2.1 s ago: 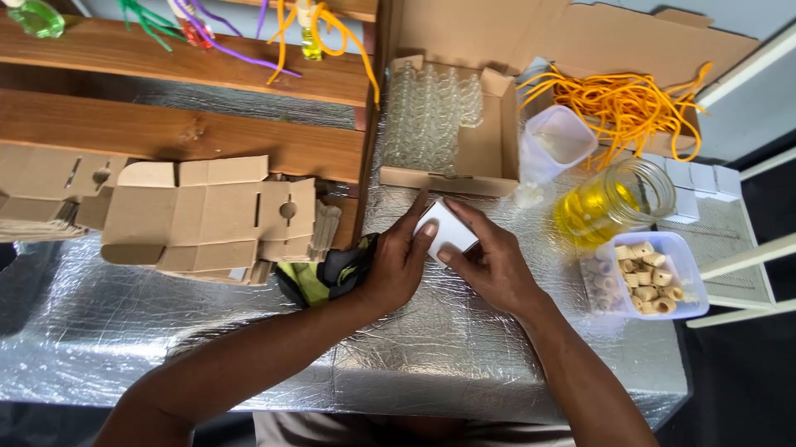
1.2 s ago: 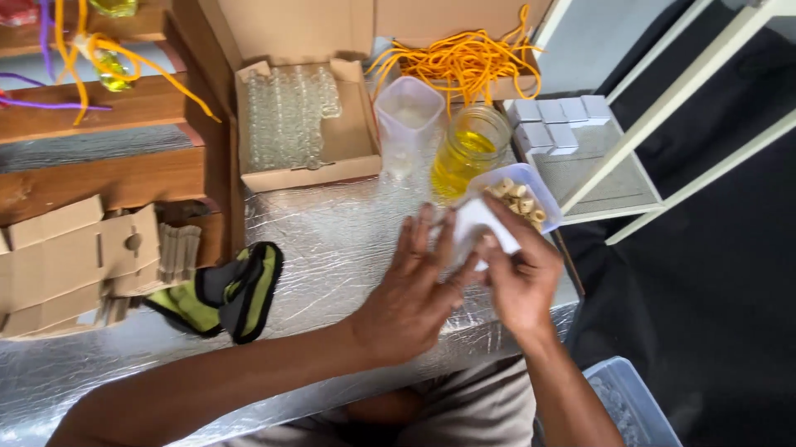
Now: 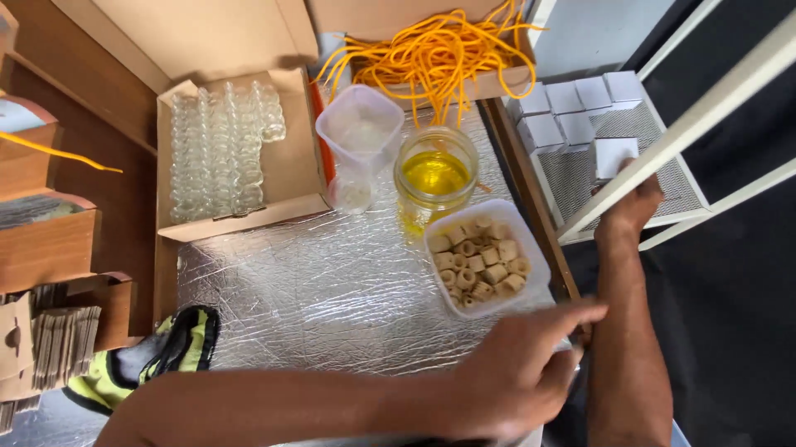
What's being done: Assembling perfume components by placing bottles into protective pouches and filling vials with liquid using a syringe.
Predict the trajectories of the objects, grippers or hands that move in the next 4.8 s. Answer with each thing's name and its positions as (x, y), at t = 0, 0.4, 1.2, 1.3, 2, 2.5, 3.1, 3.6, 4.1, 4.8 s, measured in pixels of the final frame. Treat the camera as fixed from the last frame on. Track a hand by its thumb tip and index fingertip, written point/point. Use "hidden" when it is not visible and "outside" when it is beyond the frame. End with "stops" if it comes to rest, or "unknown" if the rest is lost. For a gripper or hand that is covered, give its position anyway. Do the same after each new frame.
small white box: (616, 158) (638, 136) hidden hidden (609, 142) stops
left hand: (569, 350)/(605, 310) (627, 164)/(624, 170) (588, 112)/(593, 105) (591, 93)/(605, 90) (638, 322)/(643, 340) outside (265, 335)/(270, 317) (286, 325)/(277, 305) (267, 330)/(261, 327) (215, 176)/(239, 148)
right hand: (628, 159)/(621, 177) (637, 164)/(633, 168) (643, 174)/(644, 177) (642, 164)/(644, 166) (765, 284)/(757, 277) outside/(397, 439) (268, 394)/(269, 379) (268, 393)/(283, 377) (254, 406)/(267, 385) (171, 436)/(141, 394)

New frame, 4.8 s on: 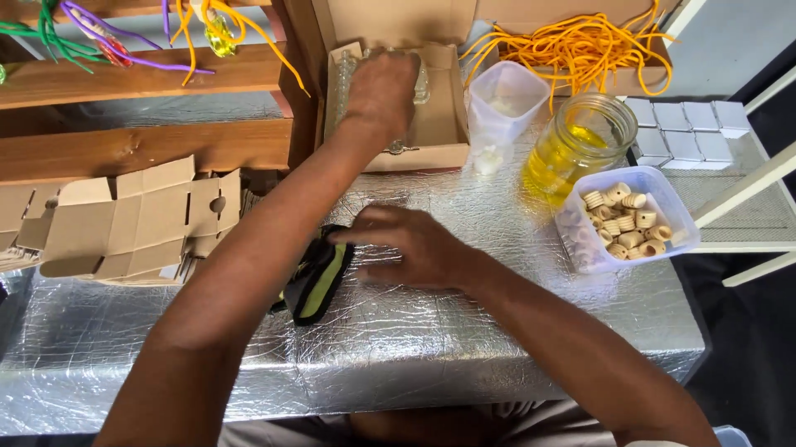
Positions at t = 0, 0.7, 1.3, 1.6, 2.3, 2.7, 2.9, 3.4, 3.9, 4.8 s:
green and grey cloth: (318, 276) (330, 287) (354, 279) (415, 251) (414, 256) (421, 247) (419, 251) (433, 246) (454, 262) (435, 238)
small clear glass bottle: hidden hidden (417, 154) (403, 182) (389, 181) (389, 183) (390, 184) (391, 187) hidden hidden
left hand: (381, 103)/(405, 83) (403, 89)/(418, 78) (409, 141)/(410, 137) (393, 180)/(406, 168) (395, 175)/(394, 178) (402, 184)/(414, 175) (392, 181)/(402, 172) (394, 192)/(409, 163) (428, 234)/(416, 195) (412, 205)/(397, 169)
right hand: (355, 274)/(332, 239) (346, 267)/(323, 261) (398, 209)/(394, 206) (452, 151)/(439, 144) (405, 185)/(406, 172) (425, 161)/(420, 177) (417, 169)/(425, 190) (431, 158)/(437, 195) (435, 154)/(439, 189) (438, 156)/(440, 198)

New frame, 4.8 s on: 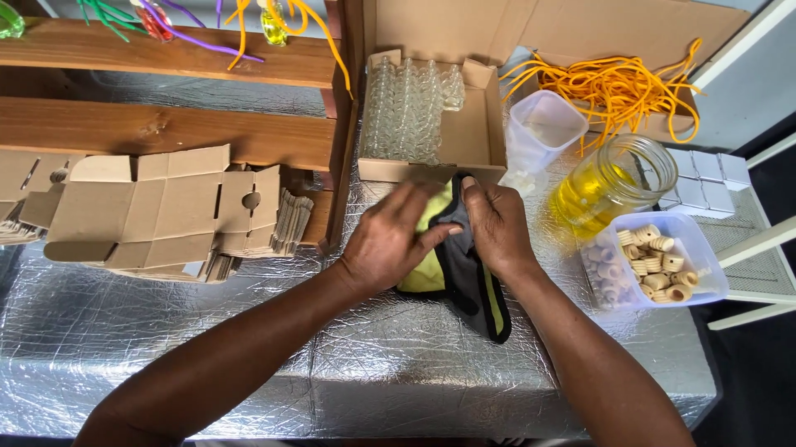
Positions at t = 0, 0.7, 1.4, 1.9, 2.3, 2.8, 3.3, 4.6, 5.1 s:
green and grey cloth: (458, 258) (473, 251) (453, 254) (450, 264) (441, 280) (450, 268) (449, 268) (450, 272) (454, 264)
small clear glass bottle: hidden (476, 181) (437, 201) (432, 217) hidden hidden hidden hidden hidden
left hand: (452, 226)/(441, 187) (452, 248)/(472, 237) (433, 204)/(449, 179) (432, 221)/(446, 199) (431, 194)/(429, 230) (434, 209)/(445, 191) (425, 193)/(442, 179) (423, 190)/(428, 220) (434, 204)/(444, 199)
right hand: (478, 177)/(473, 220) (520, 173)/(499, 204) (477, 171)/(458, 202) (460, 182)/(451, 214) (464, 190)/(451, 226) (473, 179)/(468, 221) (472, 185)/(466, 217) (463, 188)/(456, 222) (477, 182)/(462, 214)

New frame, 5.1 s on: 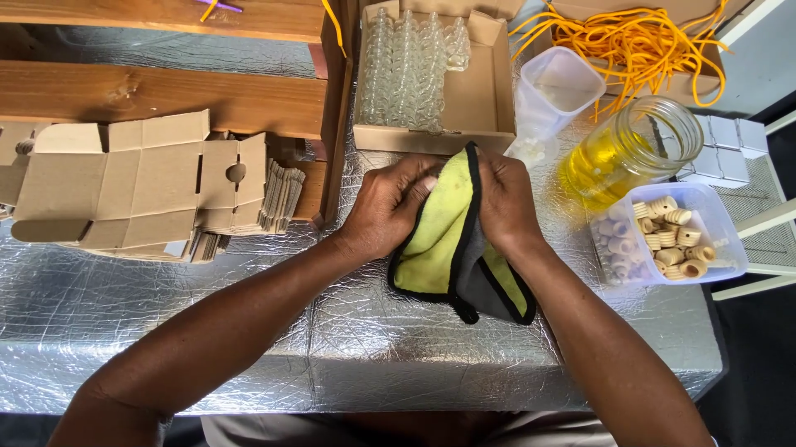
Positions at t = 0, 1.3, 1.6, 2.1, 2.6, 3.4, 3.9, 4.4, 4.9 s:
left hand: (435, 175)/(446, 169) (433, 171)/(453, 151) (416, 151)/(423, 187) (421, 159)/(435, 159) (423, 165)/(432, 193) (439, 149)/(433, 193) (439, 172)/(453, 170) (427, 162)/(446, 152) (426, 146)/(442, 162)
right hand: (481, 150)/(465, 185) (478, 149)/(464, 187) (467, 157)/(461, 190) (464, 155)/(459, 191) (472, 155)/(462, 193) stops

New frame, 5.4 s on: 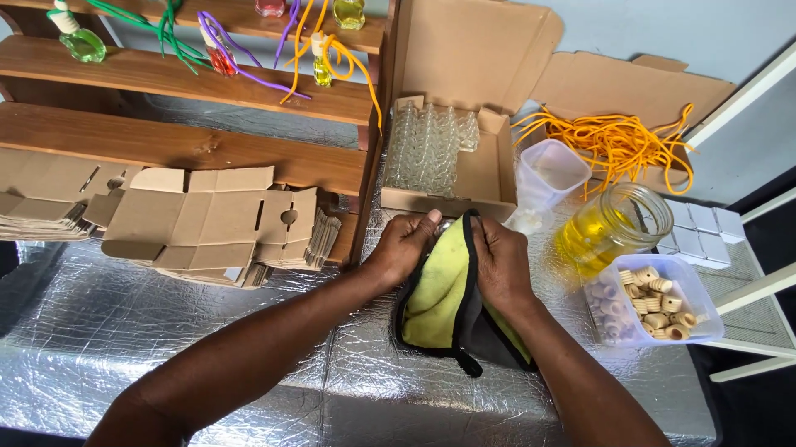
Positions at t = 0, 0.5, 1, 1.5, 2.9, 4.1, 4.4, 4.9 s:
left hand: (442, 204)/(433, 251) (437, 214)/(446, 216) (442, 220)/(447, 240) (448, 227)/(463, 204) (446, 205)/(438, 243) (438, 216)/(447, 212) (451, 225)/(462, 210) (448, 223)/(461, 216)

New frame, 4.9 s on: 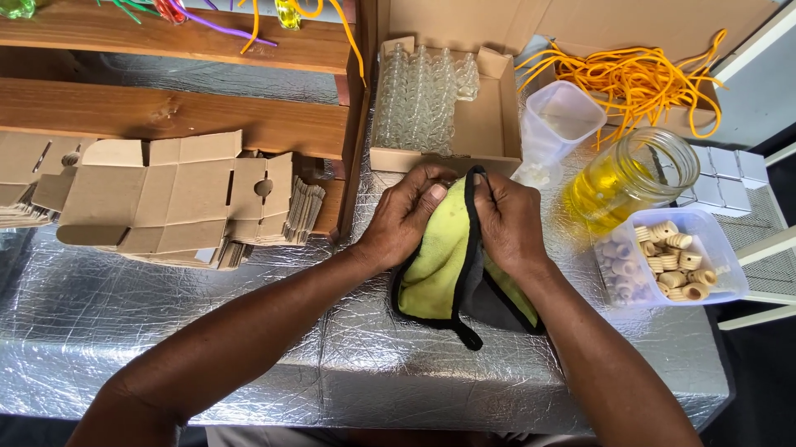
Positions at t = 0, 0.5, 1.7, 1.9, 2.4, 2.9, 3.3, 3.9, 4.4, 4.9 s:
green and grey cloth: (455, 258) (450, 255) (450, 239) (453, 243) (458, 237) (452, 244) (441, 238) (443, 244) (436, 228) (463, 236)
left hand: (442, 182)/(457, 174) (432, 181)/(447, 177) (444, 189)/(448, 186) (446, 186)/(451, 177) (443, 192)/(449, 199) (428, 180)/(436, 189) (529, 429)/(584, 378) (493, 324)/(506, 300) (503, 266)/(509, 261) (460, 202)/(443, 174)
right hand: (483, 173)/(474, 205) (464, 184)/(468, 189) (486, 178)/(502, 167) (482, 179)/(503, 167) (487, 176)/(506, 168) (455, 187)/(451, 187) (453, 196)/(461, 197) (463, 189)/(463, 193) (461, 192)/(461, 183) (468, 172)/(466, 174)

